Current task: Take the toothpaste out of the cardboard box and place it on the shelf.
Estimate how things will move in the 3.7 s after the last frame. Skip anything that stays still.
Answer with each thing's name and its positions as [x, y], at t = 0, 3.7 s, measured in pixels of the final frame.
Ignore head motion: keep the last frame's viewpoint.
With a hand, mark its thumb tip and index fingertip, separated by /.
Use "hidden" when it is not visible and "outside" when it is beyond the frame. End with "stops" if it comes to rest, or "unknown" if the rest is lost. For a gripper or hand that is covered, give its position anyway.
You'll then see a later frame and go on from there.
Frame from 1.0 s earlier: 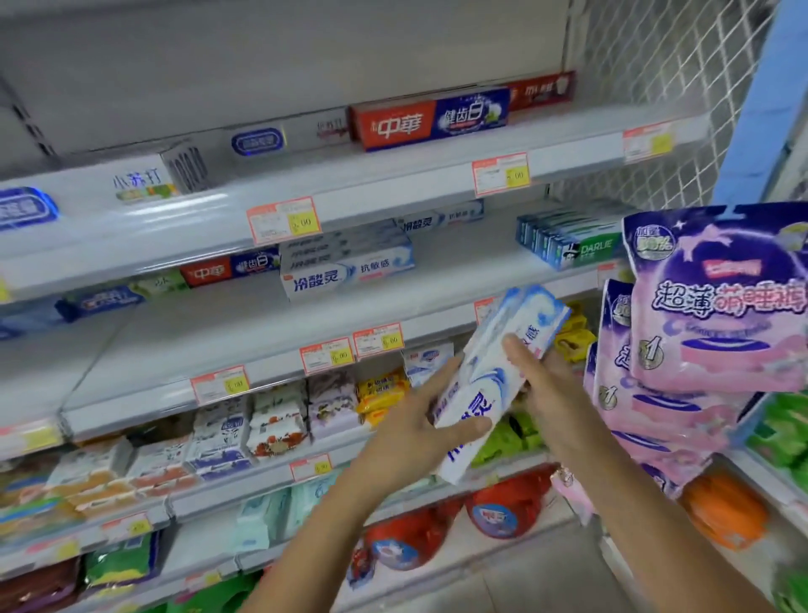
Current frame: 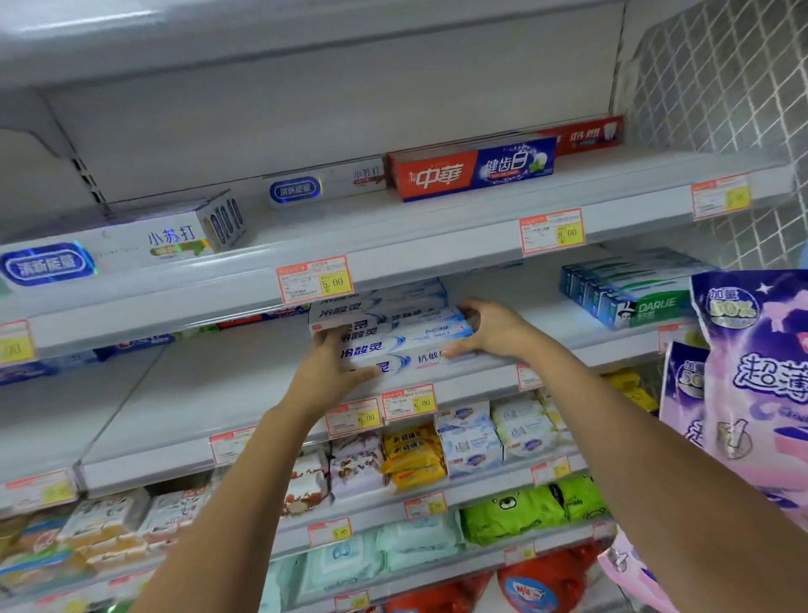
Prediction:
bunch of white and blue Lengsuanling toothpaste boxes: [407, 350] [486, 276]
left hand: [385, 371]/[354, 324] [404, 328]/[386, 292]
right hand: [440, 353]/[456, 304] [483, 287]/[462, 250]

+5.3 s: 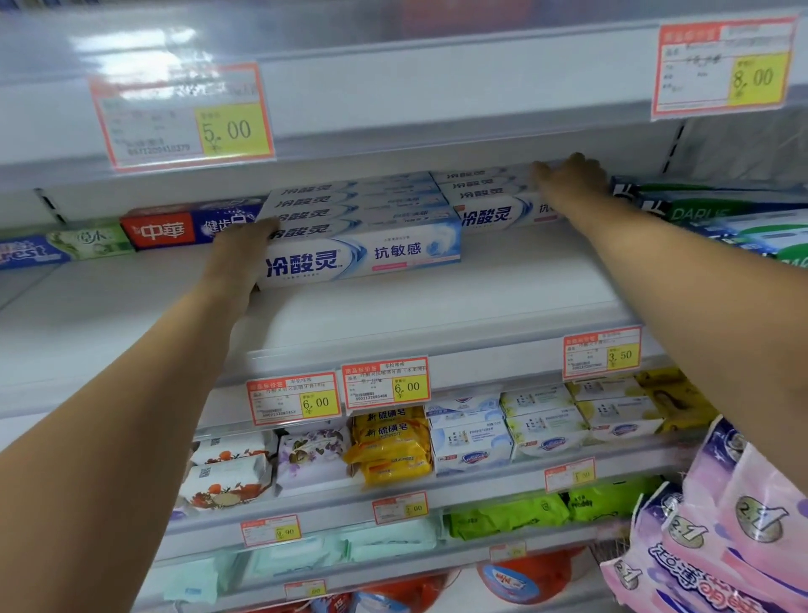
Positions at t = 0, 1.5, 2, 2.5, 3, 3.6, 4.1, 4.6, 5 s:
left hand: [281, 222]/[283, 235] [463, 251]/[448, 209] [467, 257]/[450, 208] [513, 528]/[480, 567] outside outside outside outside outside
right hand: [537, 162]/[568, 165] [613, 214]/[633, 206] [638, 212]/[664, 197] [541, 433]/[585, 482] outside outside outside outside outside

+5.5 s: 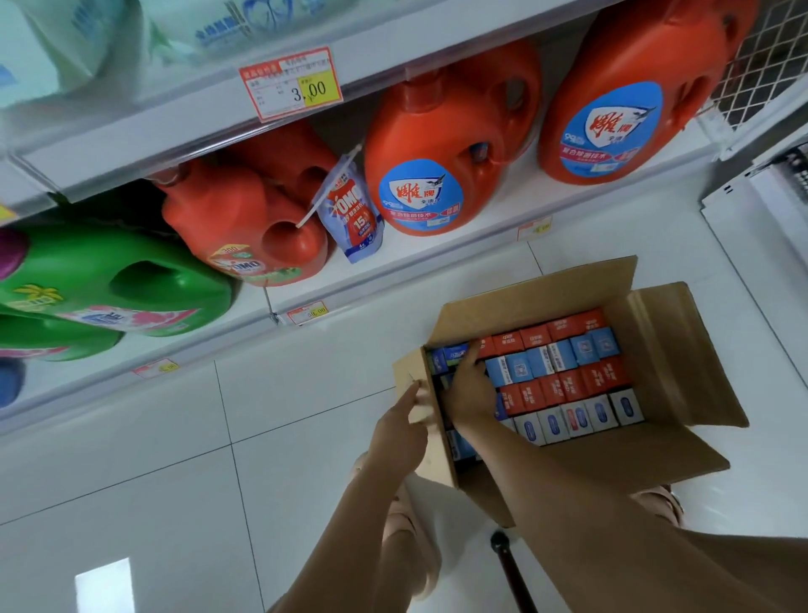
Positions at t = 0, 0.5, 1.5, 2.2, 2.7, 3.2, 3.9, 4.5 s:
left hand: [411, 426]/[415, 380] [454, 431]/[433, 382] unknown
right hand: [443, 378]/[481, 341] [459, 391]/[488, 354] unknown

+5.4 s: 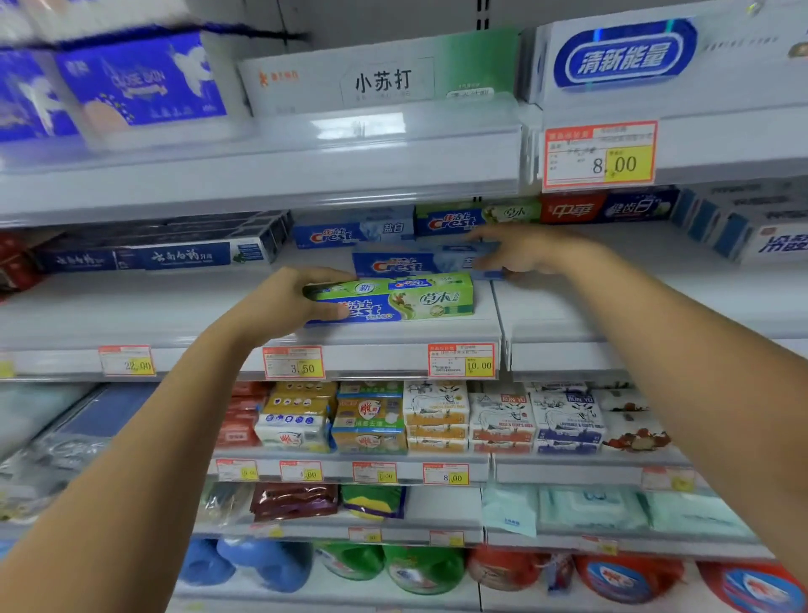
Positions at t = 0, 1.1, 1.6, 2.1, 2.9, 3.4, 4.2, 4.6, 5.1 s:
green and blue Crest toothpaste box: [391, 301] [494, 236] [481, 231] [481, 228] [474, 228] [476, 228] [558, 241] stops
blue Crest toothpaste box: [427, 263] [359, 248] [356, 246] [356, 244] [345, 243] stops
left hand: [348, 307]/[357, 278] [356, 260]/[337, 233] [381, 248]/[385, 220] [378, 254]/[373, 214] [415, 264]/[410, 233] [422, 266]/[413, 234] [774, 610]/[775, 611] outside outside
right hand: [475, 264]/[464, 241] [531, 235]/[533, 218] [499, 229]/[557, 214] [489, 233]/[557, 213] [485, 230]/[558, 210] [489, 223]/[526, 197] outside outside outside

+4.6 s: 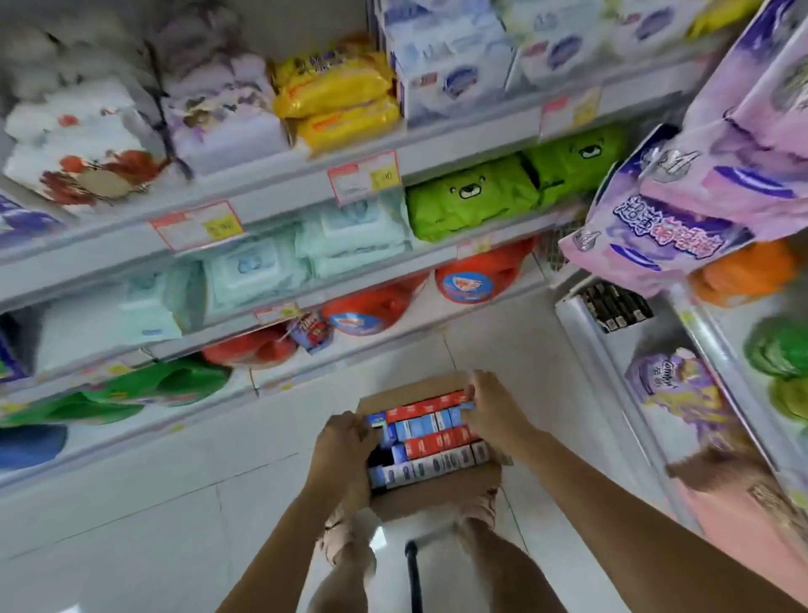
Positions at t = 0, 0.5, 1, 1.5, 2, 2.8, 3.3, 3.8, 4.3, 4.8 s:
white and blue Lengsuanling toothpaste box: hidden [381, 473] [372, 461] [363, 446] [313, 427] [329, 443] [358, 420] [417, 351] [434, 293] [418, 137]
blue Crest toothpaste box: hidden [398, 451] [398, 451] [395, 451] [395, 450] [406, 416] [534, 375] [559, 310] [714, 294] hidden
left hand: [375, 428]/[372, 435] [380, 484]/[383, 476] [376, 465]/[374, 458] [345, 480]/[349, 442] [295, 427]/[287, 420] [276, 397]/[314, 404] [333, 362]/[361, 364] [425, 285]/[430, 289] [491, 195]/[454, 198] outside
right hand: [465, 408]/[467, 394] [427, 474]/[430, 457] [409, 465]/[399, 435] [390, 457]/[397, 441] [391, 454]/[408, 446] [436, 405]/[436, 406] [554, 269]/[533, 292] [576, 185]/[515, 217] [531, 262]/[490, 162] [732, 7]/outside

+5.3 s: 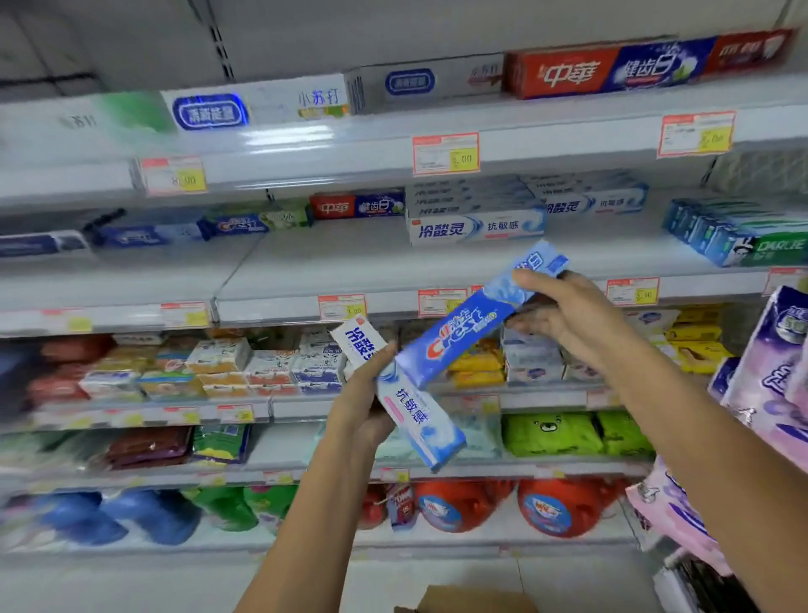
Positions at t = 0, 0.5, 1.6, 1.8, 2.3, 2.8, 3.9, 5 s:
white and blue Lengsuanling toothpaste box: [398, 393] [245, 308] [84, 281] [88, 283] [87, 282] [107, 276] [623, 221] [601, 216]
blue Crest toothpaste box: [481, 313] [303, 261] [134, 239] [131, 241] [131, 241] [87, 235] hidden hidden
left hand: [399, 353]/[399, 356] [238, 269]/[245, 279] [55, 254]/[71, 263] [59, 254]/[73, 265] [57, 253]/[70, 264] [75, 258]/[91, 252] [470, 243]/[461, 210] [449, 245]/[432, 213]
right hand: [512, 274]/[510, 276] [355, 267]/[366, 252] [171, 245]/[211, 227] [173, 240]/[212, 221] [176, 235]/[201, 236] [153, 253]/[169, 272] [651, 240]/[675, 239] [639, 193]/[632, 195]

